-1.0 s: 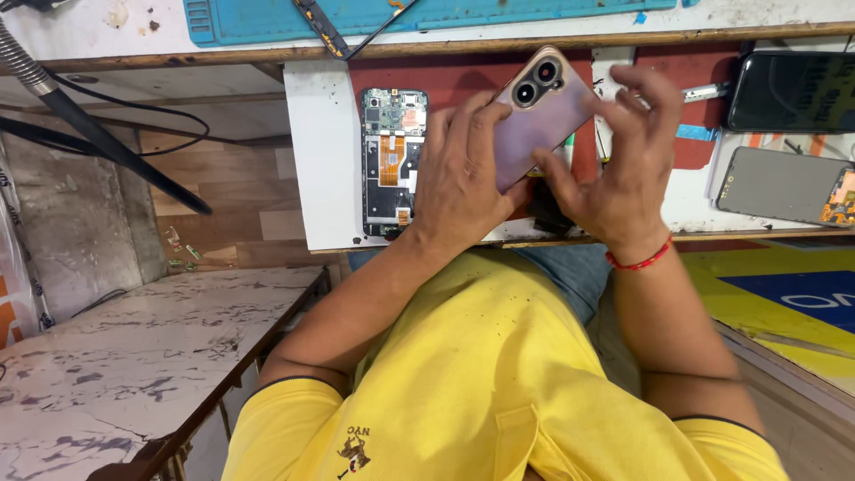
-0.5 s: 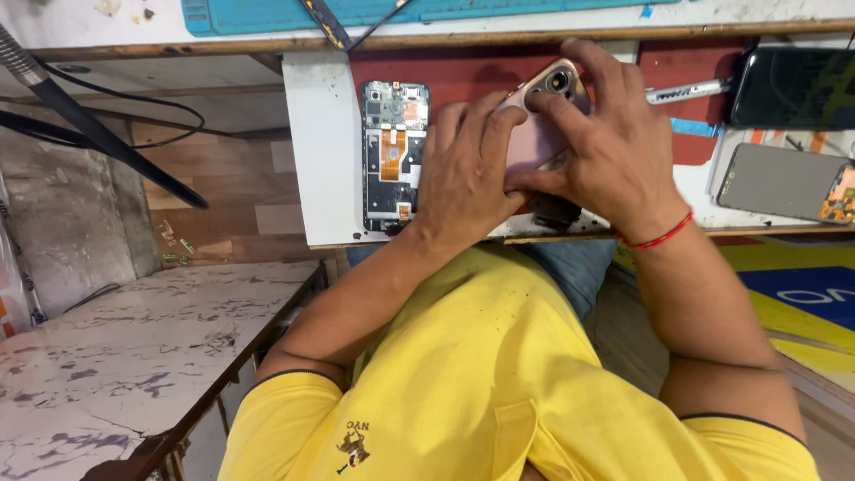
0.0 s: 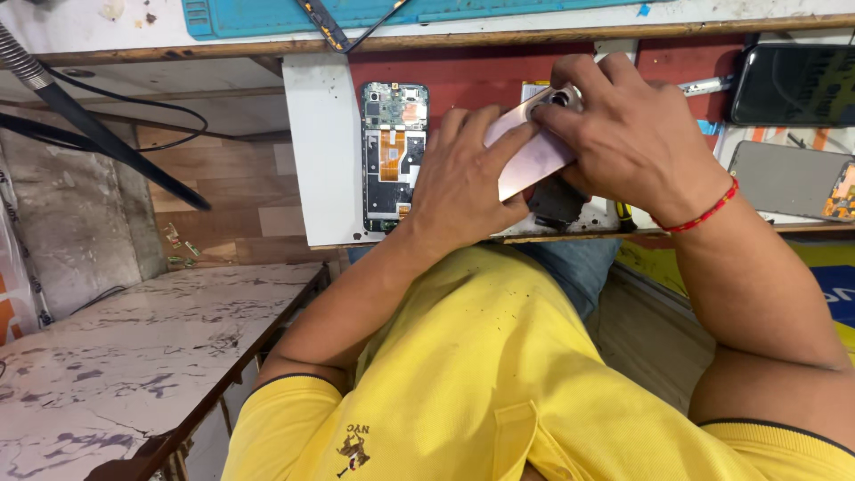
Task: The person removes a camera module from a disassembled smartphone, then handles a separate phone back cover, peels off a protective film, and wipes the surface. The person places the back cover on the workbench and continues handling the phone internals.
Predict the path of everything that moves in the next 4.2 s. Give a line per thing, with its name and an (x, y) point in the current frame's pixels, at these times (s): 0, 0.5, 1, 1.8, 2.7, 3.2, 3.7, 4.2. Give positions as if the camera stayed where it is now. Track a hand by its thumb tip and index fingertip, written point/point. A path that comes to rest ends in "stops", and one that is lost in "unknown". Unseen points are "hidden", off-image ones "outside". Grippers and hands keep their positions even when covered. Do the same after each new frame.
translucent phone case with tan rim: (524, 151) (521, 135) (471, 134) (484, 147) (481, 166) (471, 132) (409, 107) (502, 77)
dark blue Vivo back cover: hidden hidden (484, 132) (492, 148) (526, 142) (577, 130) (642, 117) (683, 116)
left hand: (519, 202)/(532, 126) (511, 191)/(510, 101) (477, 146)/(508, 96) (472, 136)/(521, 127) (485, 146)/(527, 153) (475, 168)/(490, 90) (384, 107)/(441, 50) (486, 45)/(491, 10)
right hand: (567, 155)/(539, 114) (592, 137)/(582, 61) (534, 122)/(558, 72) (547, 114)/(565, 107) (593, 88)/(610, 78) (658, 139)/(674, 141) (723, 152)/(733, 140) (793, 170)/(763, 150)

